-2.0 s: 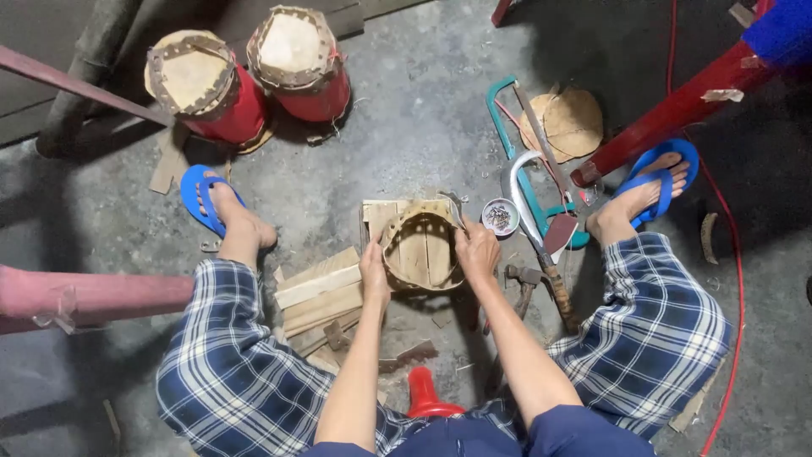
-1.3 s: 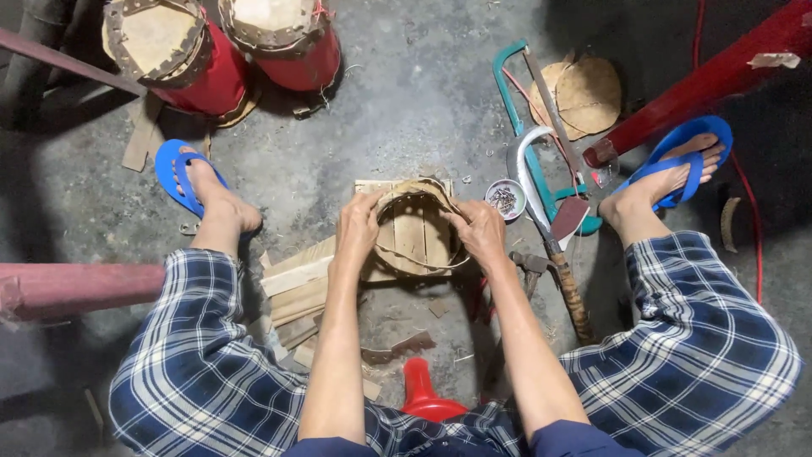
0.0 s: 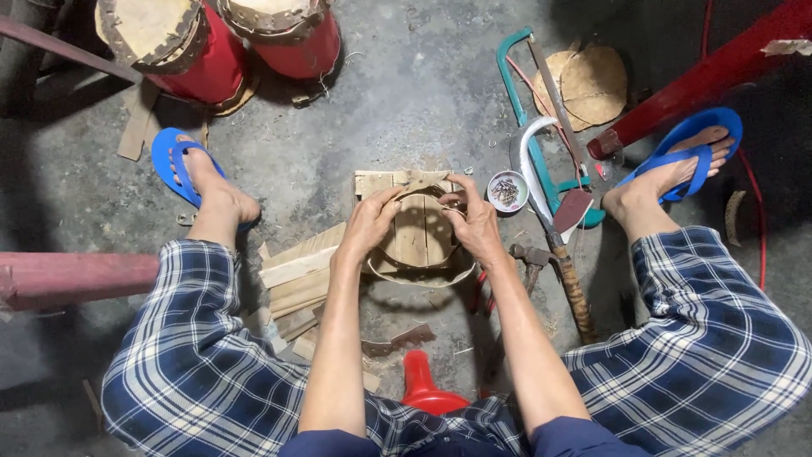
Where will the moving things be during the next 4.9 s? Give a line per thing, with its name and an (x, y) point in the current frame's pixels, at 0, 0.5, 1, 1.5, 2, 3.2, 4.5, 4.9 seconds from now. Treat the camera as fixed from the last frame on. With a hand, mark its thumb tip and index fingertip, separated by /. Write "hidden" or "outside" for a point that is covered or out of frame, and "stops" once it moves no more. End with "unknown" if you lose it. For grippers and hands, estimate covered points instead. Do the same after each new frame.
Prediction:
tan perforated hide strip loop: (421, 237) (420, 241) (415, 255) (417, 226) (419, 228) (420, 228) (367, 227) (364, 230)
left hand: (397, 205)/(404, 190) (403, 202)/(403, 194) (405, 191)/(405, 206) (387, 222)/(370, 206) (381, 234)/(370, 220) (377, 230)/(377, 219) (328, 202)/(368, 180) (339, 205)/(362, 189)
right hand: (443, 213)/(449, 178) (440, 209)/(440, 197) (437, 207)/(437, 207) (455, 202)/(461, 205) (456, 206)/(457, 207) (448, 202)/(457, 204) (415, 219)/(419, 220) (405, 225)/(412, 224)

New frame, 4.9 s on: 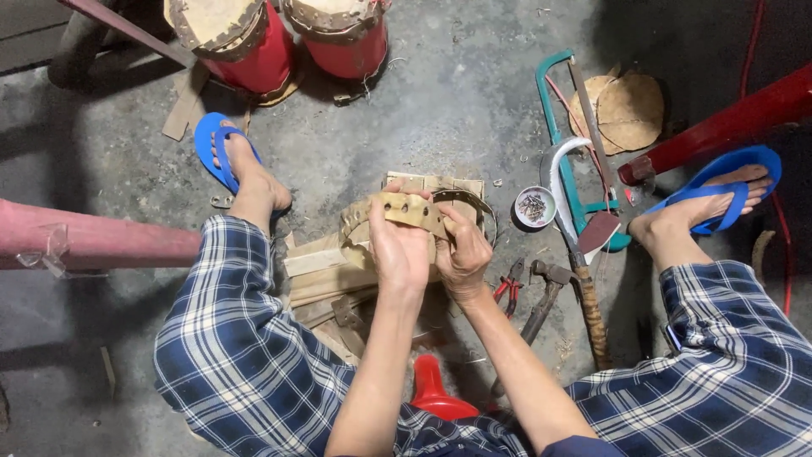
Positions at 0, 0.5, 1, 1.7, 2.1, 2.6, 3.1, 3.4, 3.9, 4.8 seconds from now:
tan perforated hide strip loop: (392, 223) (391, 219) (392, 207) (386, 204) (384, 203) (376, 208) (370, 208) (383, 219) (384, 227) (409, 200)
left hand: (370, 197)/(394, 184) (361, 191)/(382, 183) (383, 192)/(397, 183) (395, 192)/(409, 187) (397, 196)/(407, 192) (383, 191)/(392, 187) (434, 201)/(450, 216) (380, 193)/(390, 191) (373, 201)/(384, 197) (432, 206)/(433, 198)
right hand: (434, 223)/(441, 223) (421, 240)/(438, 221) (427, 242)/(444, 213) (443, 225)/(445, 243) (438, 223)/(442, 245) (445, 217)/(435, 243) (439, 225)/(450, 247) (432, 241)/(434, 241) (430, 245)/(427, 239) (438, 224)/(437, 233)

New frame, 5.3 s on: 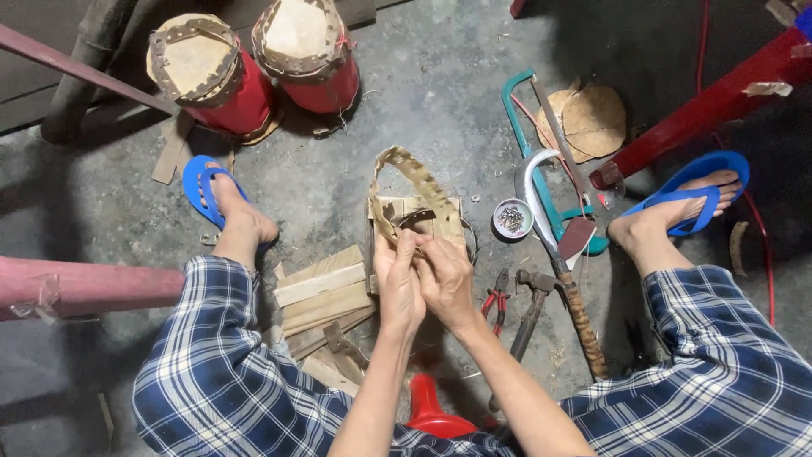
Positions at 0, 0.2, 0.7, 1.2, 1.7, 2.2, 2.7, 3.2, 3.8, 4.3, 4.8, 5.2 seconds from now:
tan perforated hide strip loop: (412, 203) (420, 199) (383, 242) (378, 261) (435, 225) (457, 214) (432, 216) (313, 197) (325, 205) (336, 202) (331, 204) (355, 210)
dark perforated hide ring: (433, 241) (433, 241) (433, 241) (433, 241) (433, 241) (433, 241) (433, 241) (433, 241) (453, 180) (446, 125) stops
left hand: (412, 223)/(415, 222) (402, 227)/(415, 235) (375, 222)/(393, 222) (378, 231)/(395, 239) (443, 249)/(438, 234) (431, 253)/(438, 238) (432, 245)/(438, 232) (324, 236)/(330, 222) (340, 238)/(345, 227) (356, 238)/(359, 233) (346, 241)/(352, 238) (369, 241)/(375, 243)
right hand: (409, 251)/(406, 255) (409, 249)/(409, 253) (401, 264)/(402, 265) (411, 283)/(410, 275) (454, 251)/(452, 261) (430, 262)/(440, 268) (446, 255)/(441, 261) (462, 251)/(492, 243) (474, 218)/(492, 209) (476, 204)/(480, 201) (454, 197)/(466, 181) (454, 235)/(460, 216)

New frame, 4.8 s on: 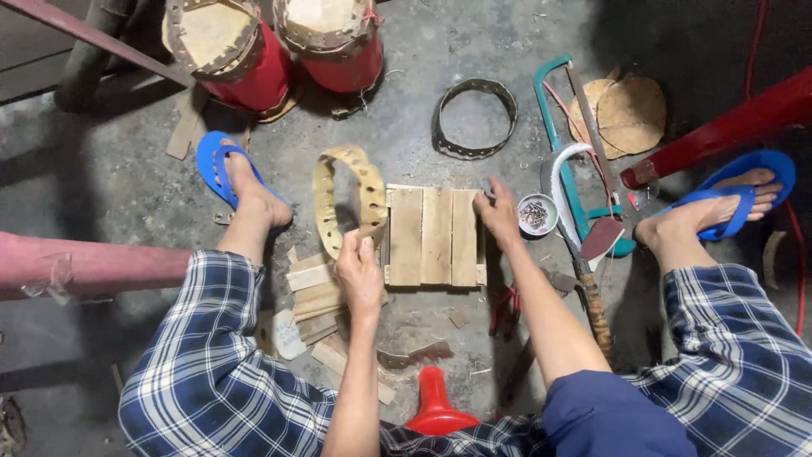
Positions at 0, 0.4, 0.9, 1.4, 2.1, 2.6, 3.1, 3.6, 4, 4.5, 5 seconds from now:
tan perforated hide strip loop: (350, 201) (374, 206) (432, 194) (446, 191) (448, 247) (439, 242) (438, 246) (437, 244) (446, 241) stops
square slatted wooden board: (435, 236) (430, 253) (421, 255) stops
left hand: (364, 240)/(370, 237) (388, 240)/(393, 242) (439, 235)/(440, 237) (443, 232)/(450, 230) (450, 249)/(444, 227) (458, 253)/(453, 260) (459, 231)/(450, 223) stops
right hand: (476, 193)/(489, 177) (474, 233)/(481, 213) (516, 226)/(509, 223) (498, 233)/(496, 227) (462, 236)/(464, 245) (484, 235)/(469, 240) (459, 232)/(466, 240) (465, 241)/(473, 243) (518, 230)/(513, 229) (528, 223)/(526, 221) (546, 227)/(537, 221)

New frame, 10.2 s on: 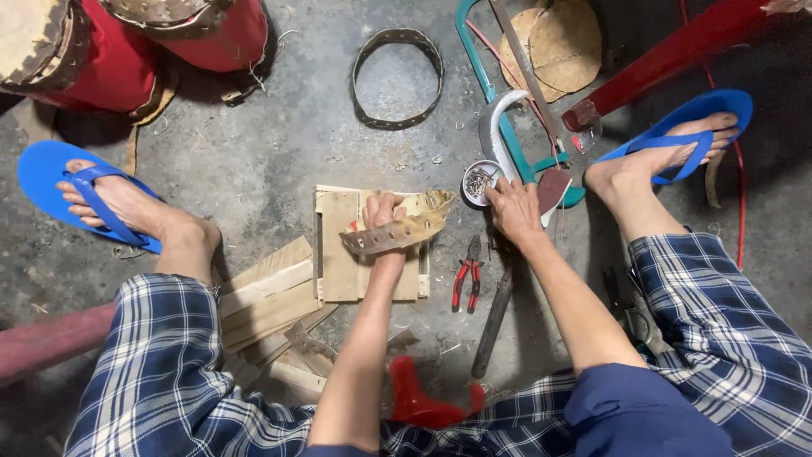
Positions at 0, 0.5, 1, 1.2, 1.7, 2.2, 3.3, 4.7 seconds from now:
right hand: (496, 202)/(493, 201) (484, 205)/(490, 204) (456, 213)/(458, 213) (424, 231)/(425, 232) (417, 229)/(423, 235) (404, 222)/(412, 226) (395, 209)/(403, 210) (463, 180)/(433, 182)

